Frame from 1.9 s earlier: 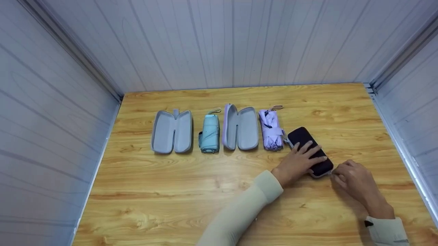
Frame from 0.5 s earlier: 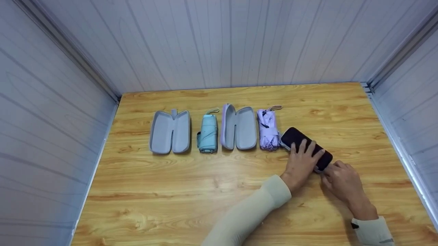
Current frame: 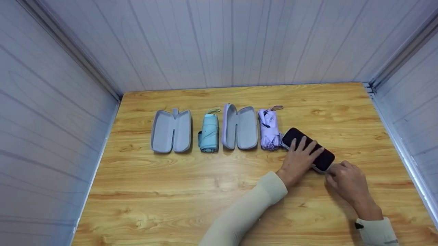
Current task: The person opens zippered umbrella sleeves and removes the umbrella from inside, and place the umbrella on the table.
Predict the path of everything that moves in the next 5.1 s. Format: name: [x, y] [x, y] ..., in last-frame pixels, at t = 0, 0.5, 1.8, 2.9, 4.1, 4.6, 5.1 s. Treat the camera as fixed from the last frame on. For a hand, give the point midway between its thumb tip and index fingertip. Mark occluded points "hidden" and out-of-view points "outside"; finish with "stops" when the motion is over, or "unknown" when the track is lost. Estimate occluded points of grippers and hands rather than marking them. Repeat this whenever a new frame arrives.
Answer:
left hand: [317, 154] [308, 149] [307, 149] [301, 149] stops
right hand: [327, 172] [335, 170] [325, 166] [316, 165] [302, 167] [297, 166] [297, 166]

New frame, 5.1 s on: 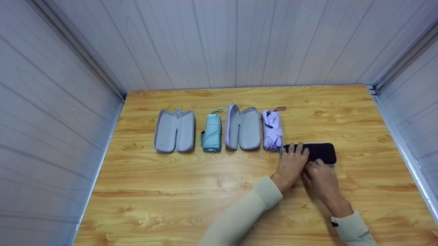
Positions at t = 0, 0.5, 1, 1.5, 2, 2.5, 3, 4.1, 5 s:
left hand: [301, 152] [301, 152] [302, 152] [302, 153] [303, 152] [304, 153] [306, 153] [303, 156] [319, 175]
right hand: [299, 167] [312, 160] [314, 156] [314, 157] [315, 160] [314, 162] [312, 163] [304, 167] [320, 167]

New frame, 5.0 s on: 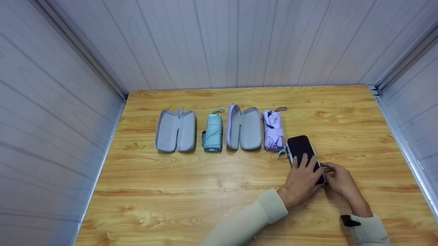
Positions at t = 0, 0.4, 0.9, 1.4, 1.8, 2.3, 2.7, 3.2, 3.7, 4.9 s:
black zippered umbrella case: [305, 159] [306, 158] [307, 156] [305, 156] [303, 157] [303, 157] [303, 156] [304, 151] [302, 144] [304, 134]
black folded umbrella: hidden hidden [316, 157] [313, 157] [311, 157] [312, 156] [316, 154] [322, 146] [336, 134] [338, 135]
left hand: [320, 176] [320, 172] [312, 166] [302, 165] [298, 164] [299, 164] [298, 163] [295, 157] [293, 151] [294, 140]
right hand: [321, 168] [323, 168] [326, 167] [327, 161] [312, 159] [311, 158] [317, 156] [327, 148] [340, 139] [340, 138]

